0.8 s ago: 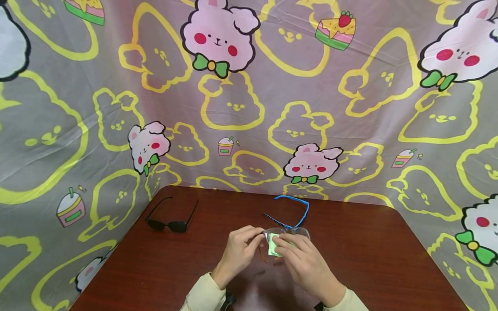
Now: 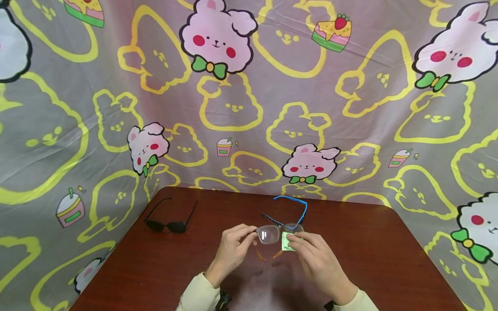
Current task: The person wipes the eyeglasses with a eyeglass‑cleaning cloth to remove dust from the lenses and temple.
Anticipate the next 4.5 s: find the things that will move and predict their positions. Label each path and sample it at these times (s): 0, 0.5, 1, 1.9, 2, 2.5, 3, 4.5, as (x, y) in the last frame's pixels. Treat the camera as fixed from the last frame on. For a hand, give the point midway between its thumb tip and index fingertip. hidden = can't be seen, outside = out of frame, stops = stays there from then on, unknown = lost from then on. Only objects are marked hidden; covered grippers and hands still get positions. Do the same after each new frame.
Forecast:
clear eyeglasses with orange temples: (281, 229) (280, 233) (281, 233) (282, 234) (282, 235) (282, 233) (283, 232) (277, 240)
light green cleaning cloth: (287, 241) (292, 237) (300, 231) (311, 246) (312, 246) (307, 244) (309, 238) (307, 247)
right hand: (292, 248) (298, 241) (305, 234) (308, 231) (308, 231) (310, 228) (312, 228) (308, 235)

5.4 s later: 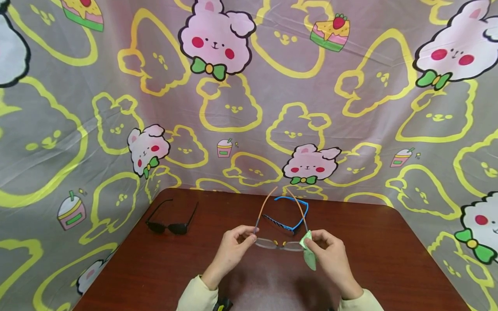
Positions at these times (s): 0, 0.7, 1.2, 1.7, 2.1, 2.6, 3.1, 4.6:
left hand: (257, 235) (256, 236) (258, 240) (258, 241) (260, 244) stops

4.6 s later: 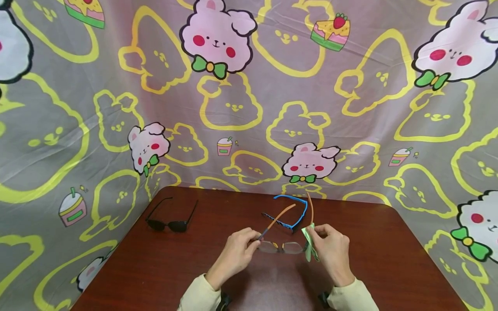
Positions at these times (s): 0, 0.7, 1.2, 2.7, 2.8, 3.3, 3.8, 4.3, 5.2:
clear eyeglasses with orange temples: (280, 247) (279, 248) (279, 251) (278, 253) (278, 254) (279, 256) (279, 260) (277, 265) (272, 240)
light green cleaning cloth: (309, 242) (311, 239) (313, 239) (317, 237) (317, 237) (320, 237) (324, 236) (327, 233) (316, 236)
left hand: (261, 242) (260, 244) (262, 247) (262, 249) (262, 249) (264, 250) (263, 254) (263, 256) (252, 237)
right hand: (310, 230) (313, 227) (318, 227) (322, 223) (321, 223) (326, 221) (328, 221) (331, 218) (322, 219)

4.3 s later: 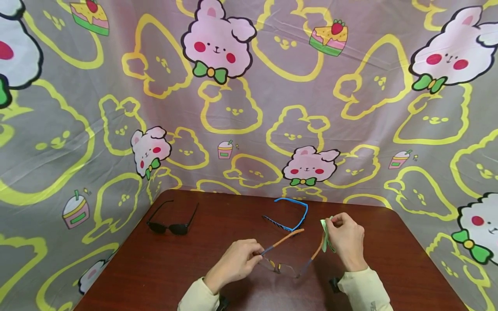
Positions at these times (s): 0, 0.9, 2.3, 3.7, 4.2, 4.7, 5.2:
clear eyeglasses with orange temples: (277, 267) (272, 242) (278, 240) (277, 236) stops
light green cleaning cloth: (327, 235) (316, 239) (305, 233) (294, 237) (291, 236) stops
left hand: (263, 258) (253, 239) (259, 238) stops
right hand: (331, 221) (322, 222) (306, 234) (298, 238) (296, 239) (293, 239) (290, 239)

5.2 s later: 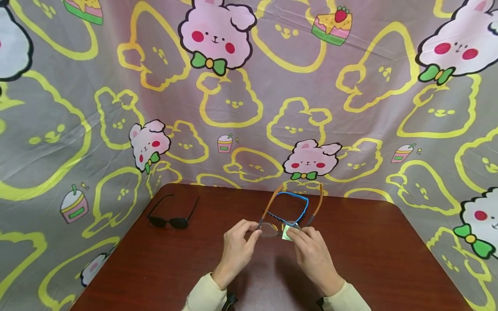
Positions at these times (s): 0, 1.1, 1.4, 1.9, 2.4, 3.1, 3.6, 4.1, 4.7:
light green cleaning cloth: (289, 232) (291, 228) (290, 227) (288, 229) (292, 229) (288, 231) (281, 235) (276, 239) (273, 241)
right hand: (290, 235) (297, 232) (294, 230) (291, 233) (298, 234) (292, 234) (283, 239) (279, 241) (275, 243)

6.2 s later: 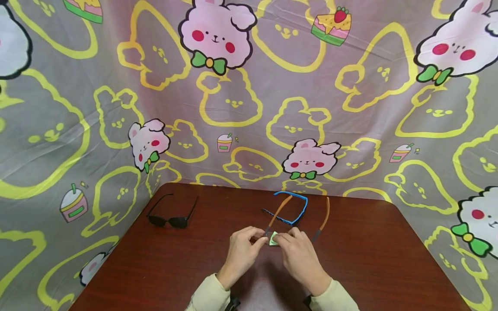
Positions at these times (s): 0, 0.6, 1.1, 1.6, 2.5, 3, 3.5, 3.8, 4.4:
clear eyeglasses with orange temples: (288, 236) (283, 234) (269, 242) (264, 242) (266, 255) (268, 256) (267, 257) (266, 258) (264, 263)
light green cleaning cloth: (274, 239) (276, 241) (283, 232) (284, 229) (276, 231) (277, 231) (278, 233) (277, 234) (279, 238)
right hand: (278, 243) (279, 242) (288, 233) (290, 231) (277, 235) (279, 235) (278, 234) (277, 235) (281, 239)

